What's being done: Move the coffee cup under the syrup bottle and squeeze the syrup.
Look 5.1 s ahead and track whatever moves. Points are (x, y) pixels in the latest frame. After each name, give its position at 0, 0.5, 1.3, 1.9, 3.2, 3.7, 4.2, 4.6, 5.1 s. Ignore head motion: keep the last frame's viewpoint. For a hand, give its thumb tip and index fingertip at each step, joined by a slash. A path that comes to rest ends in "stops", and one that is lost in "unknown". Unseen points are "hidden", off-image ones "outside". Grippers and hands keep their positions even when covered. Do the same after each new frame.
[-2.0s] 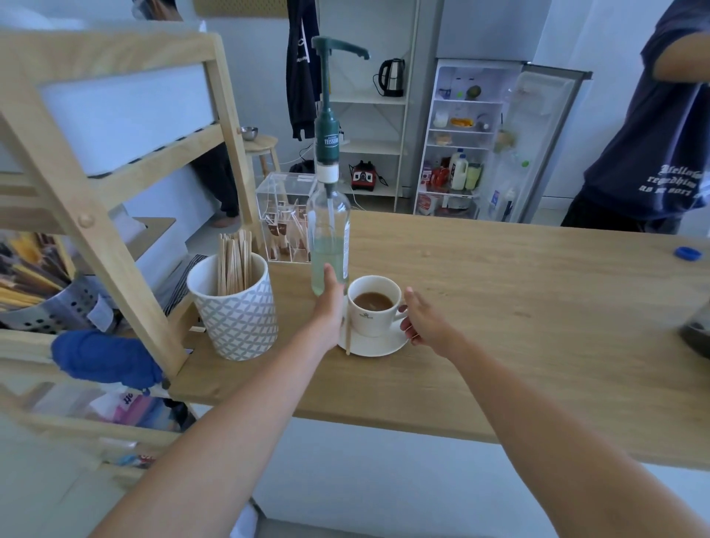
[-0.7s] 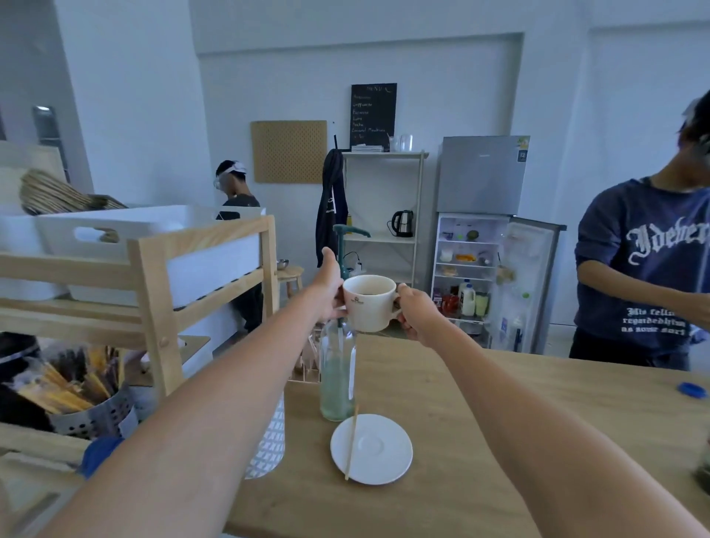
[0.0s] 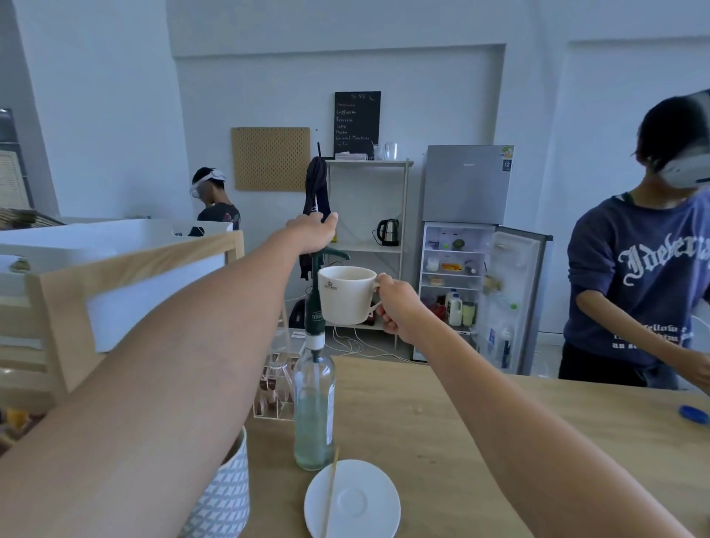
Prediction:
white coffee cup: (346, 295) (346, 299) (346, 304) (347, 304) (347, 406) (352, 489) (354, 504) (345, 510) (345, 510)
dark green syrup pump head: (328, 252) (335, 254) (335, 271) (323, 255) stops
left hand: (332, 215)/(316, 216) (357, 233)/(339, 235) (352, 249)/(335, 253) (345, 214)/(333, 237) (319, 346)/(339, 378) (316, 420)/(333, 451) (321, 431)/(336, 463) (306, 448)/(305, 496) (294, 532)/(286, 498)
right hand: (384, 279)/(370, 293) (382, 280)/(374, 299) (382, 286)/(373, 305) (385, 289)/(371, 304) (393, 378)/(382, 394) (391, 462)/(387, 479) (388, 476)/(385, 500) (379, 486)/(392, 480) outside/(304, 517)

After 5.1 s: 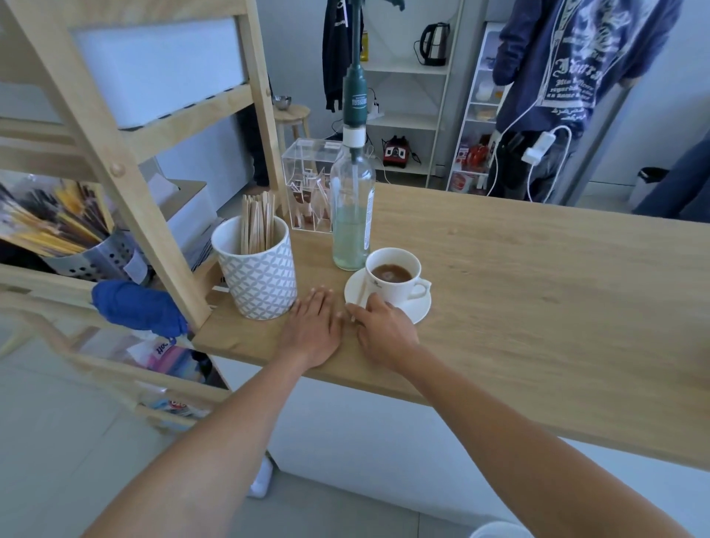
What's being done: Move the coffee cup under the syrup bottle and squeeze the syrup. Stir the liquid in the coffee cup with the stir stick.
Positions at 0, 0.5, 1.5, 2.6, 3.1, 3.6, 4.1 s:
wooden stir stick: (361, 296) (358, 303) (353, 316) (405, 252) (409, 257) (405, 247) (400, 253)
right hand: (359, 319)/(346, 299) (372, 268)/(370, 276) (356, 312)/(351, 310) (414, 204)/(413, 218) (425, 207)/(421, 227) (426, 207)/(418, 220) (419, 209)/(411, 225)

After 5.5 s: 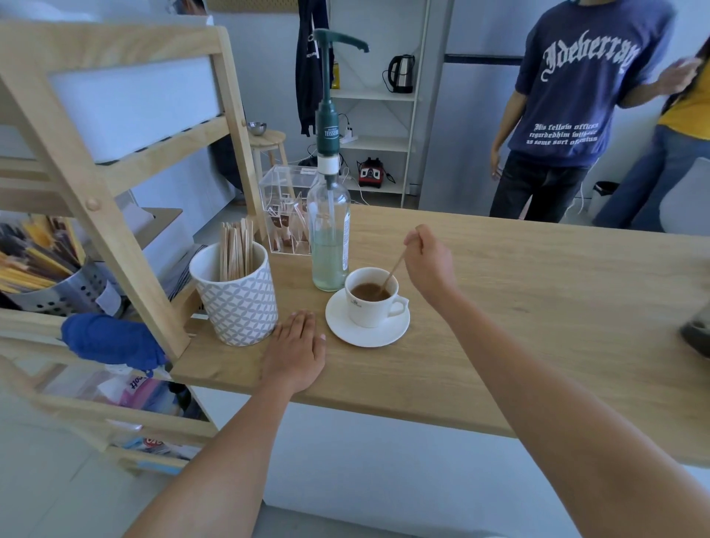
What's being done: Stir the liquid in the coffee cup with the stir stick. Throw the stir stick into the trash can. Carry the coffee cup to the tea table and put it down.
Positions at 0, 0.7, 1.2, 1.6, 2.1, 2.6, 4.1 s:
wooden stir stick: (394, 270) (423, 285) (443, 294) (622, 373) outside outside hidden
left hand: (319, 332)/(309, 309) (320, 331)/(310, 309) (338, 305)/(326, 276) (506, 360)/(493, 319) (613, 474)/(581, 417) (604, 488)/(572, 429) (352, 323)/(341, 294)
right hand: (420, 235)/(409, 245) (463, 284)/(449, 285) (496, 307)/(483, 304) outside/(705, 408) outside outside (412, 333)/(427, 304)

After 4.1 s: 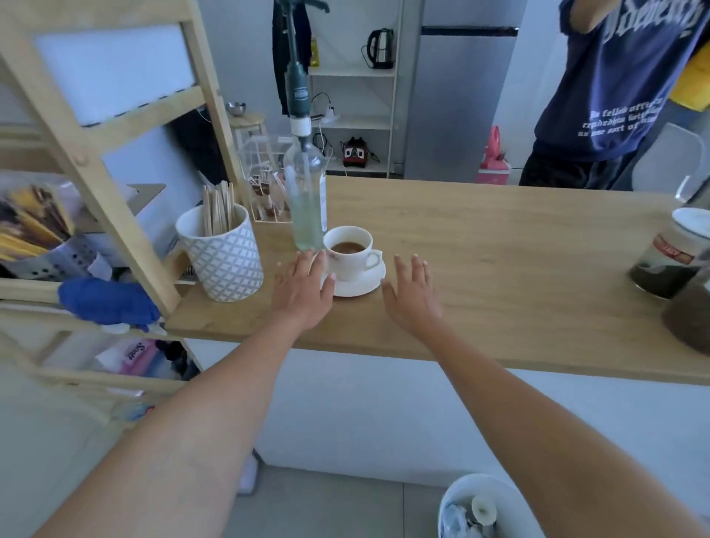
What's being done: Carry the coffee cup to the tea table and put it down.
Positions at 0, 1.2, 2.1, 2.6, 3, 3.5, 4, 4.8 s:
white coffee cup: (348, 253) (353, 253) (564, 315) outside hidden hidden hidden hidden
white saucer: (352, 276) (351, 276) (548, 343) outside hidden hidden hidden hidden
left hand: (330, 273)/(320, 250) (339, 234)/(327, 257) (555, 288)/(514, 311) outside unknown
right hand: (385, 279)/(399, 255) (374, 252)/(381, 267) (601, 327)/(593, 344) outside unknown

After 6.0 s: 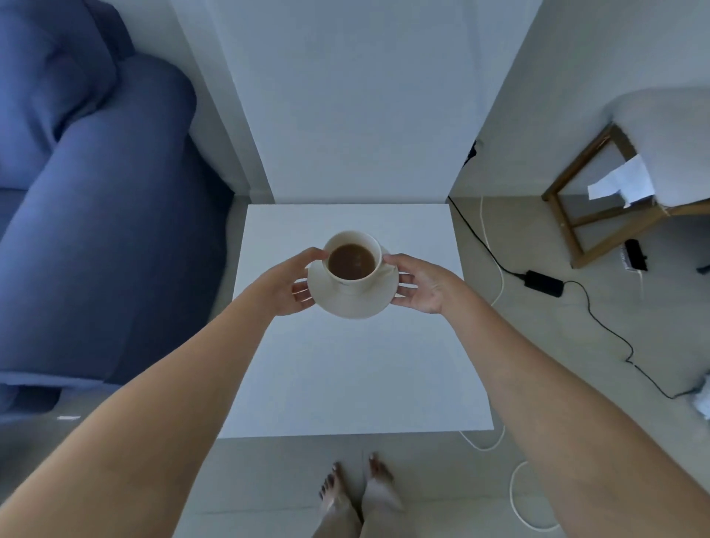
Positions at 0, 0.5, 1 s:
white coffee cup: (352, 261) (358, 275) (354, 286)
white saucer: (353, 288) (359, 296) (354, 305)
left hand: (332, 255)/(323, 271) (342, 275)/(336, 279) (340, 286)/(332, 290)
right hand: (381, 261)/(383, 264) (382, 277)/(385, 279) (375, 289)/(377, 290)

